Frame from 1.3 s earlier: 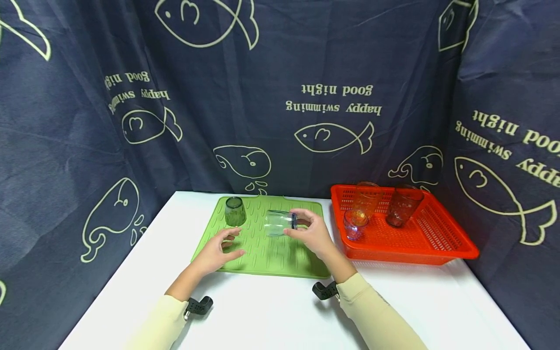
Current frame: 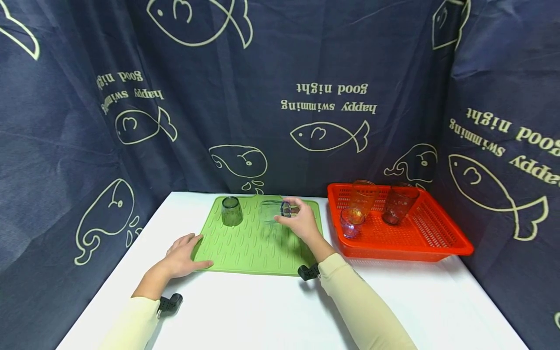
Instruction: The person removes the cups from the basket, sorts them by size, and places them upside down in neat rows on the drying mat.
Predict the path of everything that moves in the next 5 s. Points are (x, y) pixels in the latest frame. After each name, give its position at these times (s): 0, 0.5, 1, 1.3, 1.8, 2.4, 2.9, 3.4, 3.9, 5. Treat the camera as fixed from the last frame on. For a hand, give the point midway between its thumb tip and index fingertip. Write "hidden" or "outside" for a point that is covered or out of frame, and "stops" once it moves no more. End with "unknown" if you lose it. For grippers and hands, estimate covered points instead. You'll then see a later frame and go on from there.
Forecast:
clear pale green glass: (275, 212) (274, 209) (271, 208) (269, 210) (266, 211) stops
right hand: (279, 209) (279, 206) (274, 204) (271, 204) (267, 203) (263, 204) stops

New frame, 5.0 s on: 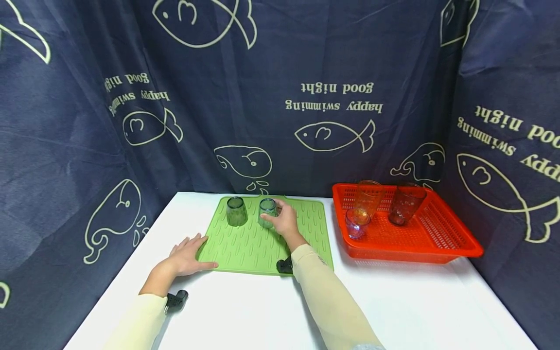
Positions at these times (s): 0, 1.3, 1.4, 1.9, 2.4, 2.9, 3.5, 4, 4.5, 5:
right hand: (267, 208) (284, 216) (287, 219) (301, 235) (317, 240) (342, 230) (365, 217) (370, 212) (369, 212) (366, 216)

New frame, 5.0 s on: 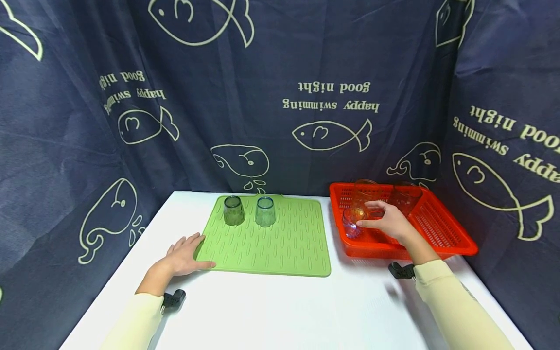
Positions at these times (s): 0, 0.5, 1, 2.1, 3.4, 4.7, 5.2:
clear pale blue glass: (353, 224) (353, 224) (353, 223) (353, 224) (356, 221) (337, 218) (321, 226)
right hand: (363, 215) (362, 217) (361, 219) (359, 222) (359, 218) (339, 214) (322, 225)

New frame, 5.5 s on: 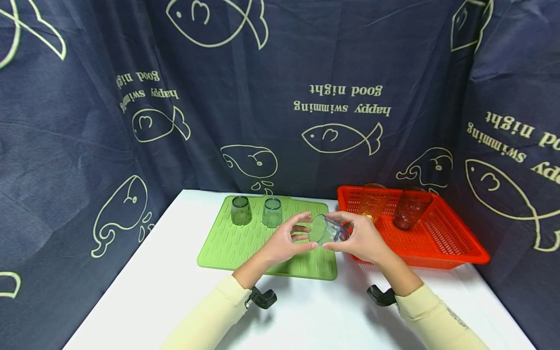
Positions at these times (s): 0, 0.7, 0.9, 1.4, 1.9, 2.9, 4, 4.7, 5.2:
clear pale blue glass: (327, 231) (324, 235) (323, 235) (319, 234) (313, 238) (307, 224) (306, 216) stops
left hand: (316, 229) (316, 233) (315, 233) (308, 234) (303, 237) (283, 233) (239, 239) (215, 249) (215, 251)
right hand: (325, 234) (317, 239) (317, 238) (321, 233) (321, 238) (314, 224) (310, 215) (309, 211) (311, 207)

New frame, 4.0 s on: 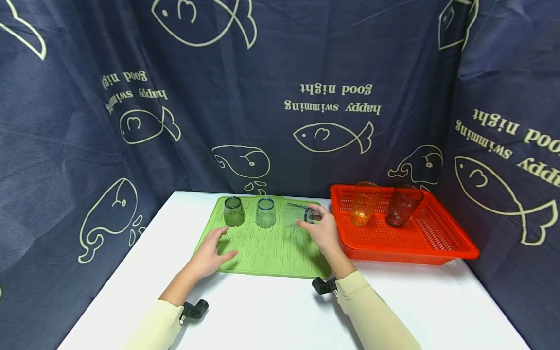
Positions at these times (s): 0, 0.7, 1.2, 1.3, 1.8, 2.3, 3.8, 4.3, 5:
left hand: (231, 240) (208, 251) stops

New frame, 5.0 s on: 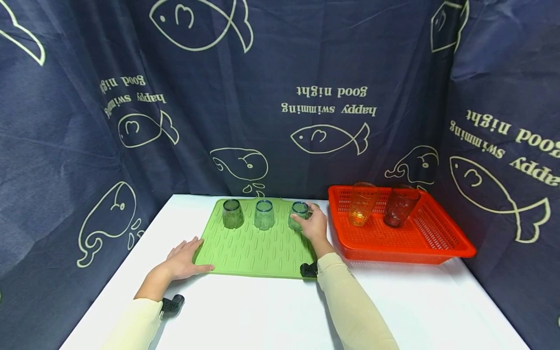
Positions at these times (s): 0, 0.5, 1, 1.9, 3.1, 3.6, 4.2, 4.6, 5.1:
right hand: (299, 210) (300, 210) (304, 212) (308, 235) (375, 219) (393, 203) (400, 193) (403, 192) (410, 192)

